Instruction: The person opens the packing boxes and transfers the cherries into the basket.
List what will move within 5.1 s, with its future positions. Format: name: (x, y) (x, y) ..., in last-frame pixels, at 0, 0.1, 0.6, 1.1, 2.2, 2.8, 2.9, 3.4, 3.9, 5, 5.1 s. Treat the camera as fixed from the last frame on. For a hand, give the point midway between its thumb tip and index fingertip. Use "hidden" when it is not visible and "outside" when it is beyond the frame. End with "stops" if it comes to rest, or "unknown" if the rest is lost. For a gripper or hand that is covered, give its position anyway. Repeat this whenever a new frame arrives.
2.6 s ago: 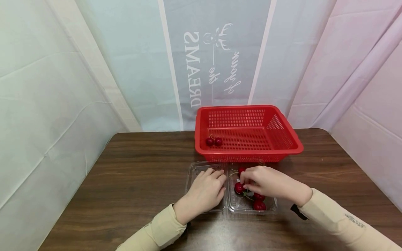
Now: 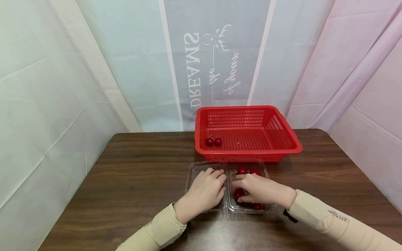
dark red cherry: (238, 194) (238, 194) (239, 193) (239, 193) (240, 192) (241, 190) (241, 189) (242, 186) (244, 180) (246, 165) (245, 165)
right hand: (239, 199) (240, 200) (240, 199) (240, 198) (242, 196) (243, 195) (243, 194) (244, 190) (246, 184) (248, 169) (248, 168)

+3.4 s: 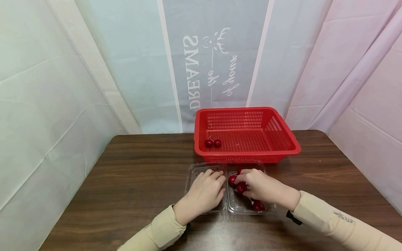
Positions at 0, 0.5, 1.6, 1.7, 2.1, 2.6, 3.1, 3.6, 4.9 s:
dark red cherry: (241, 188) (243, 182) (245, 166) (245, 166) (245, 163) (244, 154) (242, 147) (241, 141) (229, 131)
right hand: (243, 191) (245, 185) (247, 170) (247, 169) (247, 166) (246, 157) (244, 150) (244, 143) (231, 133)

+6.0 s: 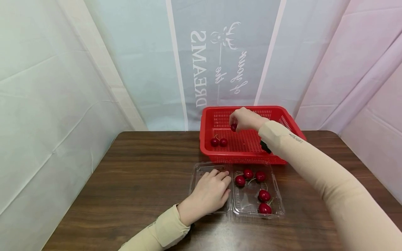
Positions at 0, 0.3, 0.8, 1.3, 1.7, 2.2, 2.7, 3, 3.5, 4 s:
dark red cherry: (234, 127) (234, 128) (233, 130) (232, 134) (231, 137) (232, 140) stops
right hand: (237, 128) (237, 129) (236, 131) (234, 134) (234, 137) (235, 140) (234, 141) (233, 142) (232, 136) (234, 133)

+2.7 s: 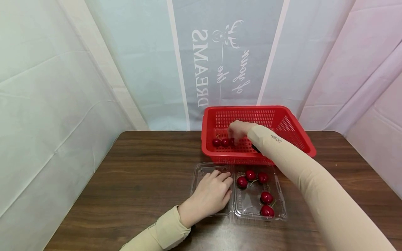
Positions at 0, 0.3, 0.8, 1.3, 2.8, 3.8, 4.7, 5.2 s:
right hand: (236, 142) (235, 142) (234, 137) (236, 133) (243, 144) (252, 162) (255, 178) (253, 183)

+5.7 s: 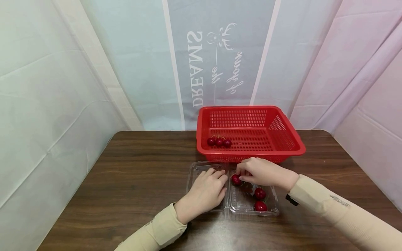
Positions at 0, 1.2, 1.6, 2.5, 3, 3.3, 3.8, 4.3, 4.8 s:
dark red cherry: (236, 179) (236, 179) (237, 181) (237, 182) (239, 181) (240, 179) (242, 176) (244, 173) (244, 167)
right hand: (243, 180) (239, 184) (238, 186) (238, 186) (240, 184) (241, 182) (243, 180) (245, 178) (247, 169)

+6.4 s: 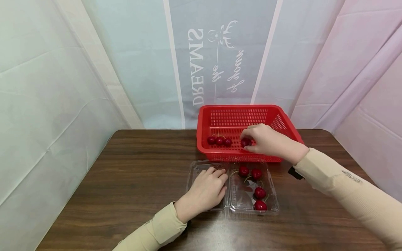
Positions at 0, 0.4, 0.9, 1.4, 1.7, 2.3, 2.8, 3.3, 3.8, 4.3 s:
dark red cherry: (246, 143) (244, 139) (243, 137) (243, 134) (242, 133) (238, 131) (236, 130) (236, 130) (236, 131) (235, 134)
right hand: (246, 146) (246, 142) (245, 139) (245, 138) (244, 136) (241, 134) (239, 132) (239, 130) (240, 131) (238, 135)

